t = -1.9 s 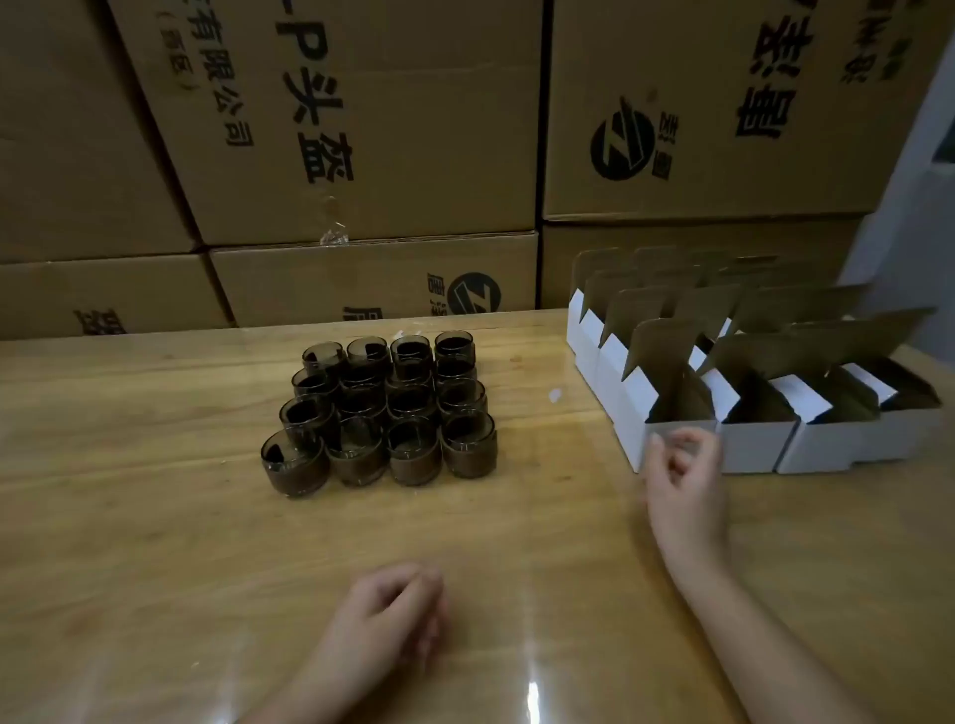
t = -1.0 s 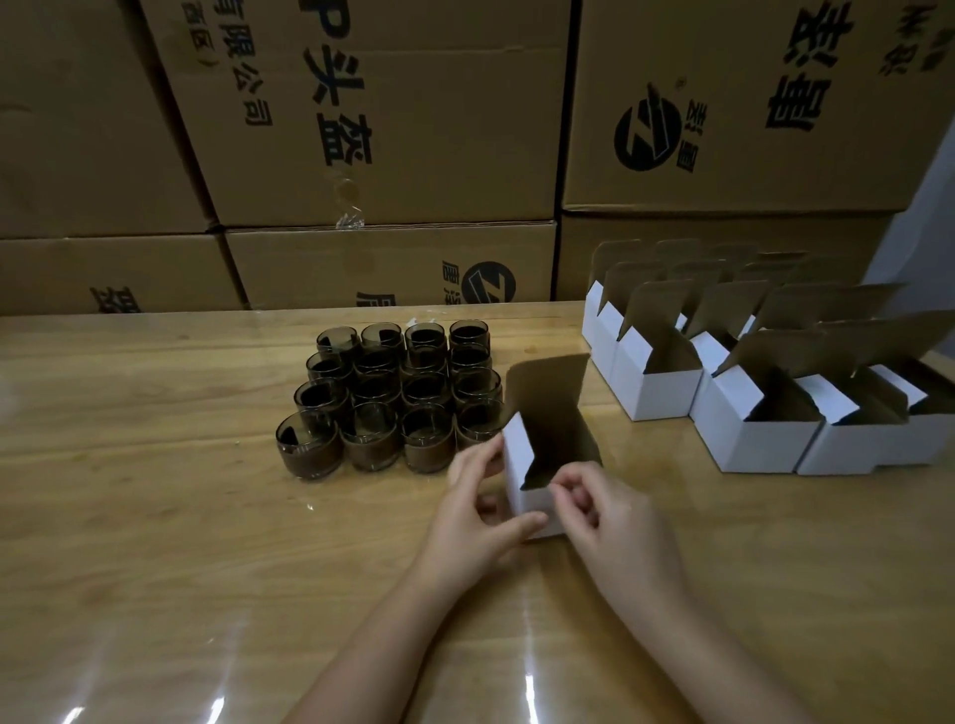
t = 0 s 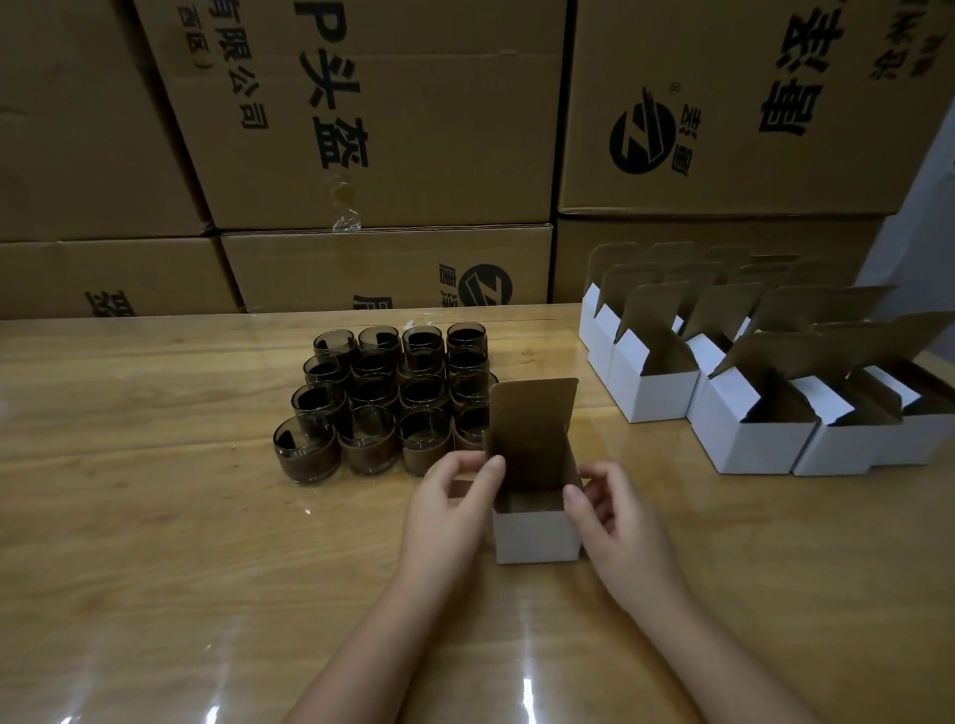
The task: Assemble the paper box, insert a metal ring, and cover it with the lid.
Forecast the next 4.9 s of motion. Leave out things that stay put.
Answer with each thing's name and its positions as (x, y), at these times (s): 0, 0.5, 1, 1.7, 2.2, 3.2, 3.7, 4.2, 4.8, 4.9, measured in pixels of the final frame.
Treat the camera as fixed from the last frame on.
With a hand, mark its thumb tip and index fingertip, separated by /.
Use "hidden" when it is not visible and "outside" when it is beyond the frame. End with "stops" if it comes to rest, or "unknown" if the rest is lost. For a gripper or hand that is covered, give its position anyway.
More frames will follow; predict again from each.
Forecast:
left hand: (501, 457)/(499, 461) (472, 472)/(476, 459) (504, 469)/(486, 465) (497, 476)/(482, 498) (496, 477)/(489, 492) (504, 494)/(507, 411) (509, 508)/(506, 416) (510, 521)/(504, 456) (518, 487)/(531, 463) (515, 479)/(530, 455)
right hand: (564, 491)/(572, 475) (563, 493)/(570, 484) (574, 491)/(573, 486) (580, 490)/(587, 467) (585, 487)/(589, 482) (582, 505)/(587, 469) (580, 526)/(573, 425) (580, 501)/(577, 451) (575, 473)/(549, 454) (580, 465)/(547, 448)

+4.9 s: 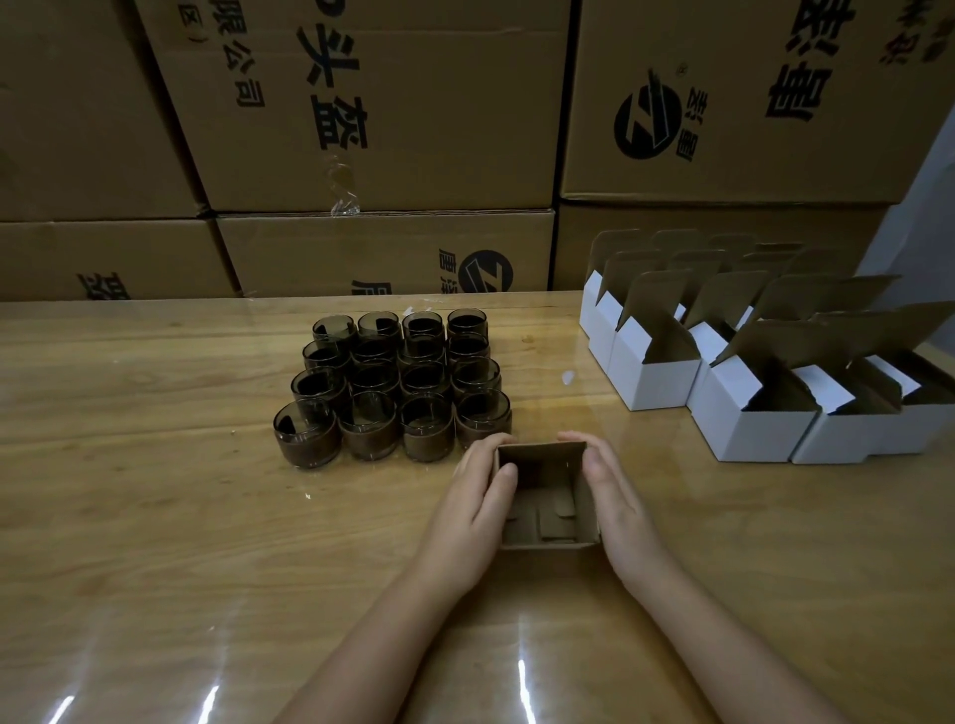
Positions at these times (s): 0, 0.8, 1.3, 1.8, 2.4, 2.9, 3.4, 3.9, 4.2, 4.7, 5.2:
small white paper box: (546, 497) (537, 499) (539, 499) (536, 497) (539, 498) (538, 497) (537, 496) (545, 481) (538, 481) stops
smoky glass cup with brown band: (483, 418) (490, 414) (494, 392) (533, 401) (538, 456) (535, 466) (537, 469) (543, 455) (535, 454) (547, 456) (547, 455)
left hand: (517, 465)/(532, 440) (476, 418)/(474, 390) (477, 407)/(484, 388) (514, 417)/(517, 393) (551, 475)/(547, 465) (538, 487)/(544, 489) (519, 466)/(542, 449) (480, 440)/(490, 431) (480, 429)/(502, 422) (515, 444)/(500, 436) (512, 446)/(514, 414)
right hand: (583, 451)/(549, 435) (529, 542)/(557, 417) (531, 542)/(558, 416) (527, 533)/(563, 412) (524, 533)/(562, 412) (525, 532)/(563, 412) (527, 532)/(565, 411) (543, 520)/(593, 400) (543, 512)/(595, 404) (537, 508)/(573, 432) (557, 501)/(580, 432)

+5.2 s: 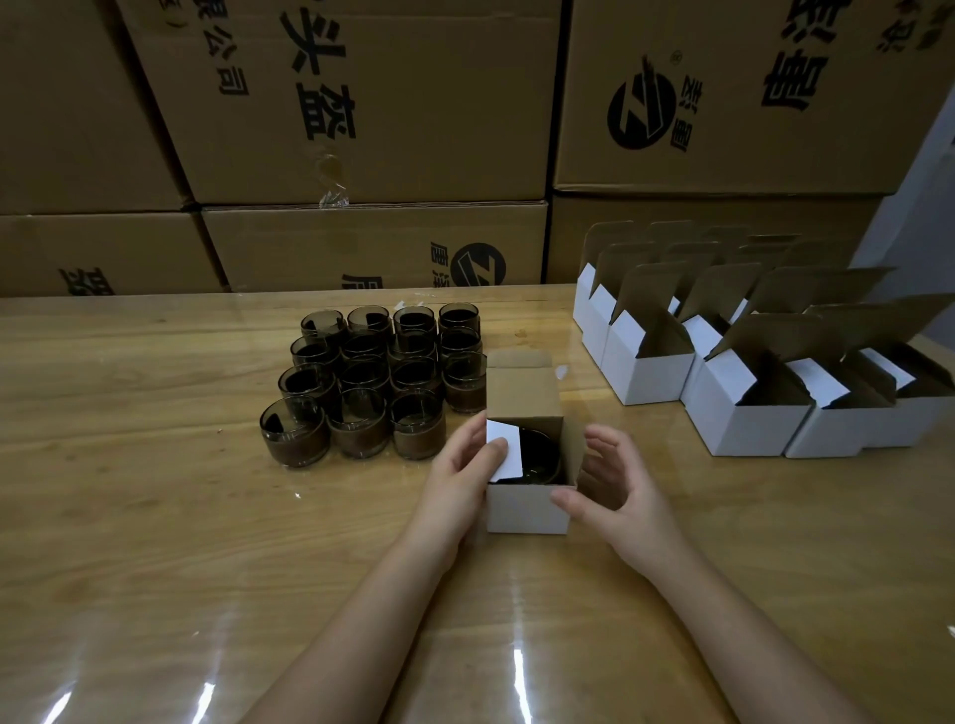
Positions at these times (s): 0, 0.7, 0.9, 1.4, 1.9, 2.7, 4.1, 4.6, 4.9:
left hand: (503, 443)/(506, 411) (502, 441)/(508, 405) (502, 439)/(508, 402) (495, 439)/(505, 426) (489, 435)/(505, 426) (518, 499)/(500, 425) (509, 464)/(518, 444) (506, 471)/(517, 448) (504, 468)/(521, 440)
right hand: (549, 500)/(572, 429) (547, 487)/(547, 449) (547, 485)/(547, 450) (548, 486)/(552, 437) (545, 506)/(539, 446) (549, 487)/(540, 447) (559, 471)/(548, 467) (551, 466)/(538, 461) (549, 466)/(535, 473)

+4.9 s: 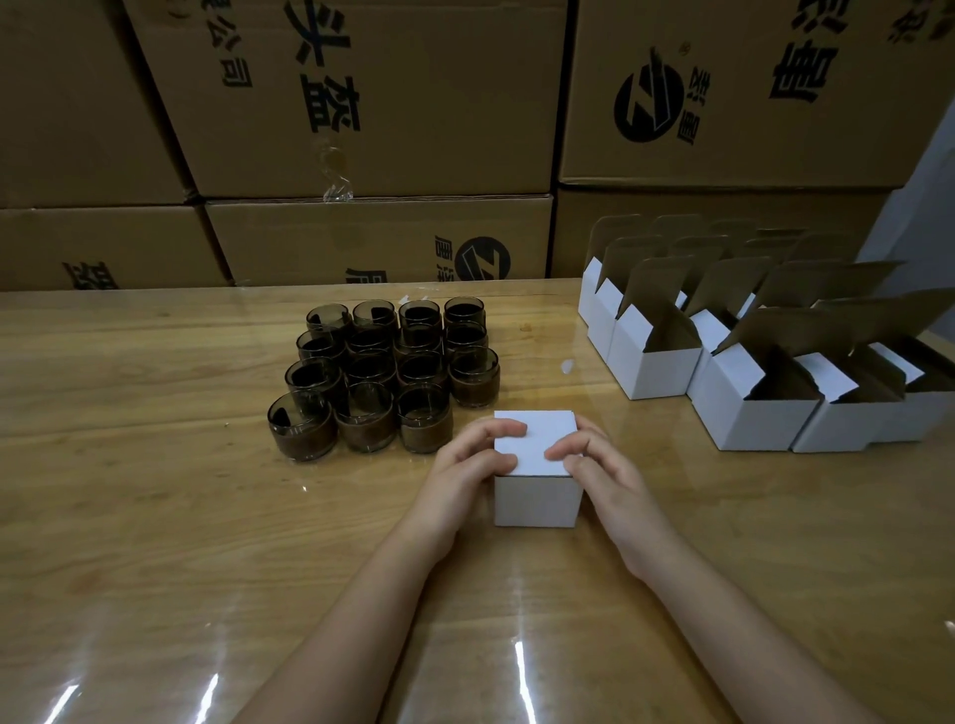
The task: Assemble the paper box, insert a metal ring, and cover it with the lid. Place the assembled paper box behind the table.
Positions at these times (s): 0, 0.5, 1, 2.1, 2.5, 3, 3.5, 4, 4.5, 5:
small white paper box: (537, 469) (538, 465) (542, 454) (544, 277) (517, 307) stops
small white paper box: (655, 349) (655, 349) (655, 349) (655, 349) (655, 349) (655, 349) (655, 349) (659, 349) (591, 364) (533, 463)
left hand: (513, 462)/(529, 434) (517, 463)/(521, 454) (516, 470)/(525, 444) (545, 296)/(529, 265) (517, 316)/(513, 287) (514, 312)/(514, 289) (627, 378)/(634, 338) (624, 356)/(642, 315) (559, 382)/(553, 362) (533, 405)/(516, 412)
right hand: (558, 460)/(544, 467) (566, 478)/(562, 466) (564, 471)/(560, 457) (591, 450)/(595, 421) (589, 459)/(592, 424) (585, 457)/(586, 425) (584, 448)/(576, 437) (584, 448)/(576, 440) (606, 432)/(596, 459) (569, 455)/(573, 421)

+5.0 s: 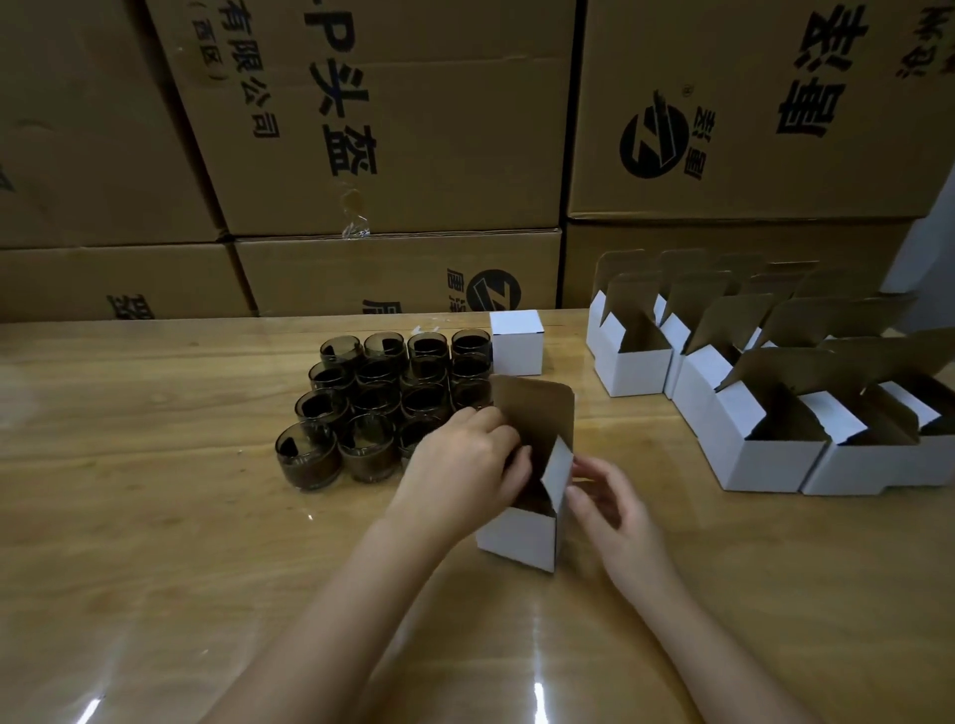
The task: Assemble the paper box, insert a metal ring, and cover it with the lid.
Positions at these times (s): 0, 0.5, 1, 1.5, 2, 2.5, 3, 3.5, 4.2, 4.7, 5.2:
left hand: (525, 442)/(509, 448) (499, 460)/(516, 453) (492, 462)/(513, 457) (506, 473)/(500, 467) (501, 465)/(498, 452) (501, 473)/(503, 460) (502, 467)/(504, 410) (500, 467)/(504, 410) (499, 467)/(503, 409) (502, 470)/(506, 402) (506, 470)/(507, 397)
right hand: (563, 492)/(568, 458) (569, 490)/(569, 462) (562, 488)/(571, 462) (575, 489)/(575, 464) (568, 493)/(576, 462) (575, 485)/(585, 457) (597, 478)/(607, 440) (600, 476)/(580, 462) (588, 487)/(579, 482) (573, 490)/(580, 473) (575, 491)/(575, 473)

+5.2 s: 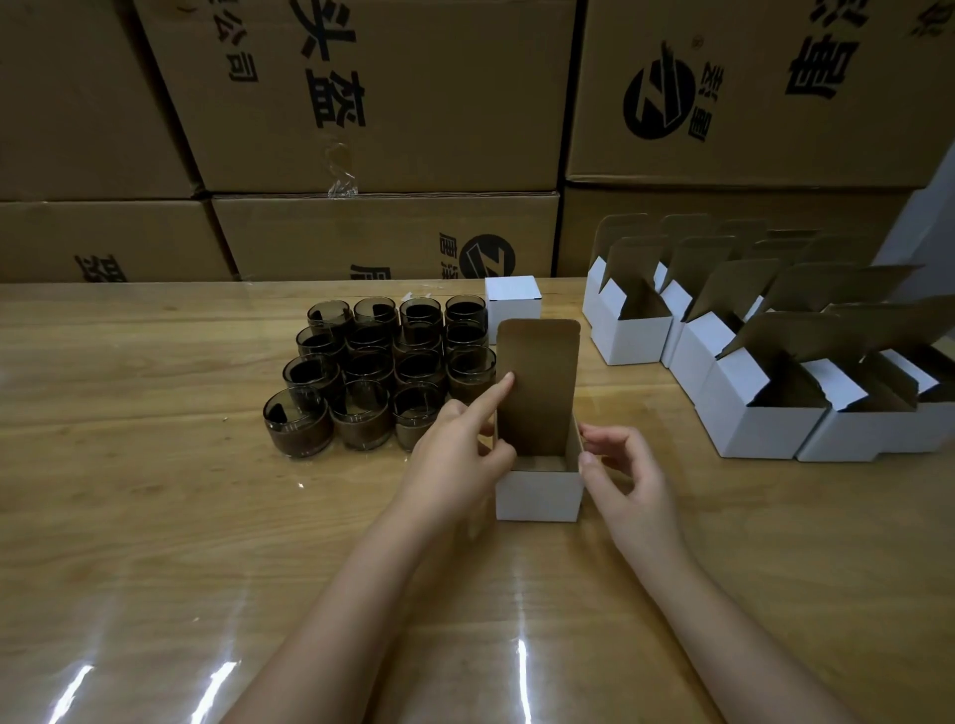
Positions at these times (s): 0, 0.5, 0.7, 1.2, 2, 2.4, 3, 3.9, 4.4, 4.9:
small white paper box: (539, 463) (541, 465) (540, 466) (541, 472) (541, 469) (537, 478) (540, 474) (541, 484) stops
smoky glass cup with brown band: (419, 417) (419, 417) (419, 417) (419, 417) (419, 417) (419, 417) (426, 417) (544, 414) (542, 438) (535, 456)
left hand: (506, 436)/(508, 361) (510, 436)/(504, 357) (511, 441)/(509, 361) (512, 448)/(513, 402) (513, 425)/(521, 400) (551, 497)/(500, 393) (429, 401)/(420, 380) (526, 431)/(535, 402) (523, 463)/(533, 443) (534, 465)/(542, 463)
right hand: (576, 457)/(578, 439) (582, 468)/(575, 437) (584, 474)/(574, 438) (585, 484)/(585, 417) (553, 475)/(580, 393) (522, 518)/(570, 404) (528, 518)/(574, 402) (527, 518)/(566, 406) stops

